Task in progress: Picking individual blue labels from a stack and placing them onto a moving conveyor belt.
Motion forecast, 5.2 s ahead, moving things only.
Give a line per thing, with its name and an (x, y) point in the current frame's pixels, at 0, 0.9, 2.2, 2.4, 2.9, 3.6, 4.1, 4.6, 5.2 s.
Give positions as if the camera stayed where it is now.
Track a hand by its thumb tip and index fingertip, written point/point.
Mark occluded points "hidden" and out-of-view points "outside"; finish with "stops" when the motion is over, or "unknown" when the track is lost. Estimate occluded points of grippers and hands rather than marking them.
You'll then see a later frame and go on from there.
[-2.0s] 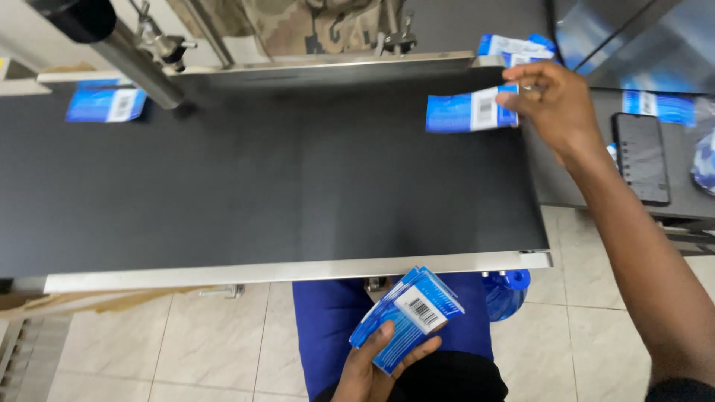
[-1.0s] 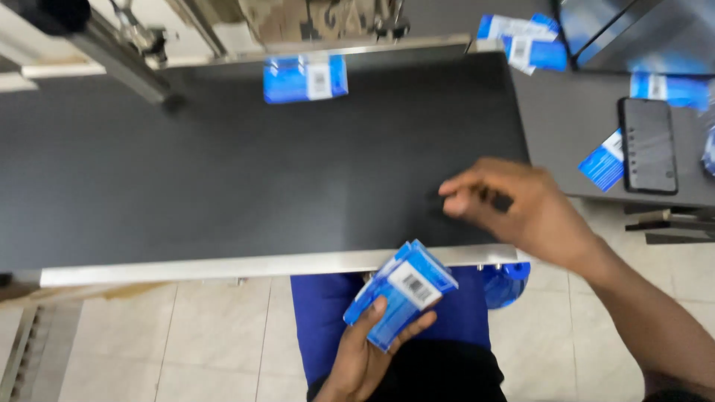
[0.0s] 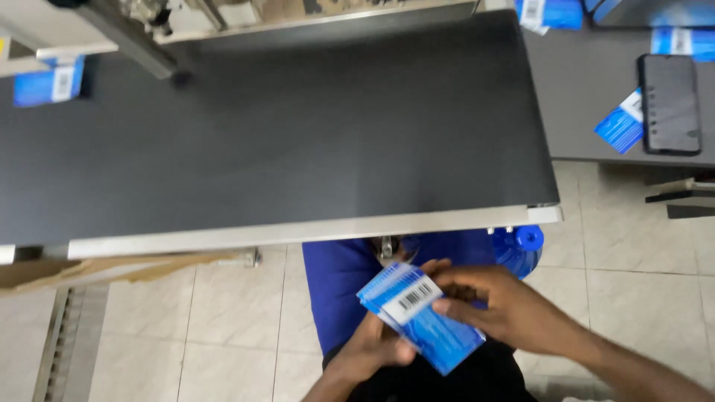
stack of blue labels: (420, 316) (424, 291) (463, 263) (454, 261) (450, 258) (459, 281) (454, 315) (452, 325) (451, 299)
left hand: (412, 350)/(431, 260) (380, 272)/(391, 271) (440, 265)/(446, 254) (438, 268)/(444, 249) (441, 264)/(425, 245) (444, 271)/(459, 253) (427, 318)/(433, 306) (460, 337)/(429, 316) (442, 318)/(437, 259)
right hand: (432, 305)/(416, 296) (442, 296)/(434, 267) (469, 273)/(461, 251) (455, 275)/(450, 253) (446, 266)/(448, 236) (470, 287)/(471, 290) (468, 323)/(473, 320) (442, 337)/(463, 330) (467, 322)/(458, 284)

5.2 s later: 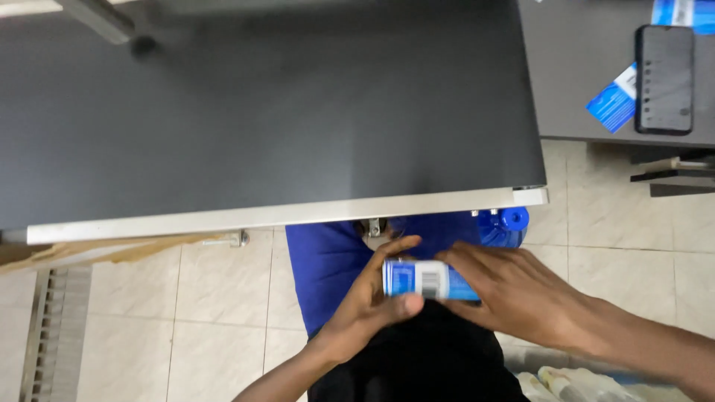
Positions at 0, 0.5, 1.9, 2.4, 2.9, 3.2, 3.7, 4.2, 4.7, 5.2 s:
stack of blue labels: (430, 280) (417, 237) (386, 235) (405, 185) (381, 184) (390, 189) (388, 188) (386, 184) (375, 197) (385, 184)
blue barcode label: hidden hidden hidden hidden (430, 121) outside outside outside stops
blue barcode label: hidden hidden hidden hidden hidden hidden hidden hidden (392, 153) (473, 10)
left hand: (418, 301)/(417, 240) (393, 247)/(407, 228) (359, 243)/(374, 208) (381, 197)/(392, 159) (360, 196)/(372, 156) (359, 204)/(380, 163) (355, 200)/(375, 162) (354, 198)/(375, 158) (356, 198)/(379, 167) (361, 199)/(373, 161)
right hand: (446, 303)/(438, 265) (445, 234)/(430, 174) outside (455, 120)/(445, 101) (472, 75)/(473, 62) outside outside (479, 3)/(474, 5) (433, 134)/(431, 118) outside

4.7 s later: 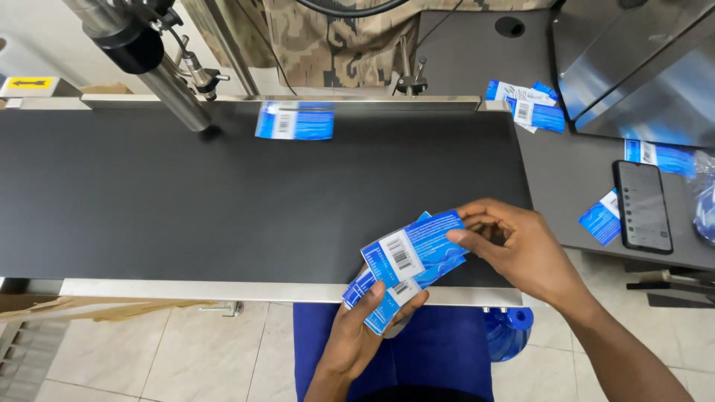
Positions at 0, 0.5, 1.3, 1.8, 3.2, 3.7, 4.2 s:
stack of blue labels: (397, 285) (407, 274) (407, 274) (395, 281) (400, 276) (394, 278) (402, 276)
blue barcode label: (414, 248) (482, 143) (385, 122) (385, 122) hidden hidden hidden
blue barcode label: hidden hidden hidden (420, 264) (341, 122) stops
blue barcode label: hidden hidden hidden hidden (406, 275) (410, 264) (459, 169)
right hand: (451, 236)/(448, 221) (510, 135)/(520, 118) (474, 192)/(464, 187) (457, 240)/(457, 235) (447, 241)/(439, 222) (449, 244)/(438, 227) (492, 152)/(497, 146)

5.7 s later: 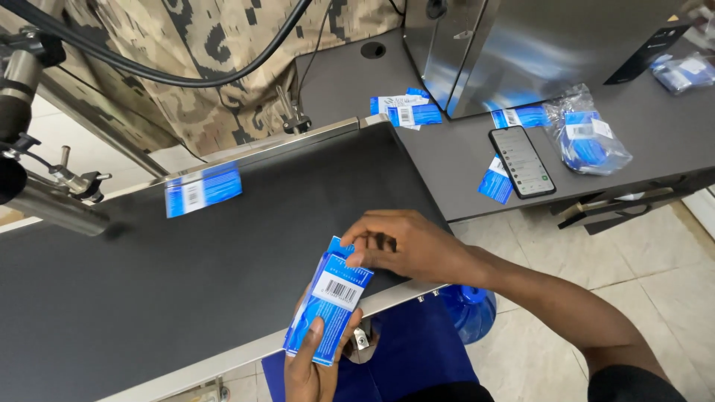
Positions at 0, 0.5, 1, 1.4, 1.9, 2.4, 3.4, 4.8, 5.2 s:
stack of blue labels: (328, 301) (329, 302) (334, 301) (336, 305) (329, 284) stops
blue barcode label: (330, 308) (331, 301) (365, 160) (357, 142) (289, 163) (289, 163) hidden hidden hidden
blue barcode label: hidden hidden hidden hidden hidden (331, 288) (369, 152) (197, 193) (197, 193)
left hand: (317, 317)/(318, 281) (319, 320)/(317, 284) (323, 321)/(319, 285) (324, 324)/(325, 287) (317, 304)/(318, 267) (316, 303)/(315, 267) stops
right hand: (352, 264)/(345, 249) (354, 263)/(351, 254) (389, 144)/(392, 137) (383, 127)/(383, 121) (369, 165)/(372, 168) (358, 252)/(355, 236) (391, 131)/(390, 121) (543, 178)/(524, 155) (445, 214)/(432, 203)

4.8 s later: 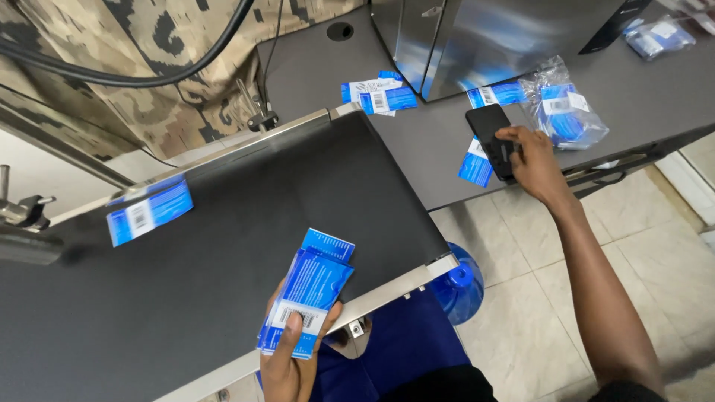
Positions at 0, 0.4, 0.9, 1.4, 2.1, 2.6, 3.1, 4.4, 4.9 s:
stack of blue labels: (307, 294) (307, 290) (301, 293) (297, 298) (309, 288) (307, 286) (294, 300) (306, 287) (298, 302)
blue barcode label: hidden hidden (304, 296) (316, 273) (346, 128) (268, 160) (268, 160) hidden hidden
blue barcode label: hidden hidden hidden hidden hidden hidden (302, 277) (254, 169) (254, 169)
right hand: (520, 157)/(501, 135) (422, 209)/(408, 198) (327, 283)/(318, 250) (338, 239)/(332, 230) (369, 113)/(368, 97) (344, 147)/(345, 153) (331, 243)/(321, 219) (326, 151)/(325, 152) (329, 234)/(323, 211)

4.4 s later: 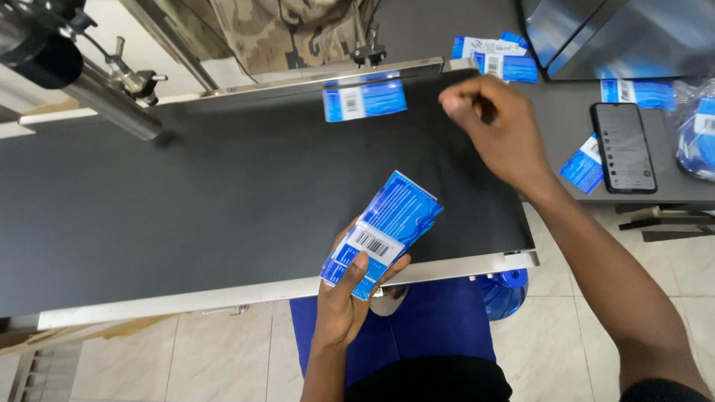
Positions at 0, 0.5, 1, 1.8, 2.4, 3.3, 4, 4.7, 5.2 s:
stack of blue labels: (381, 234) (370, 246) (378, 236) stops
blue barcode label: hidden (397, 215) (439, 96) (300, 107) (300, 107) hidden hidden hidden hidden
blue barcode label: hidden hidden hidden hidden (386, 234) (434, 87) (259, 111) (259, 111) hidden
blue barcode label: hidden hidden hidden hidden hidden hidden (377, 238) (442, 100) (425, 96)
right hand: (448, 98)/(442, 100) (431, 187)/(431, 162) (470, 82)/(469, 63) (419, 211)/(415, 186) (425, 203)/(421, 193) (468, 69)/(469, 64) (420, 218)/(415, 197) (475, 84)/(479, 71) (455, 79)/(445, 77)

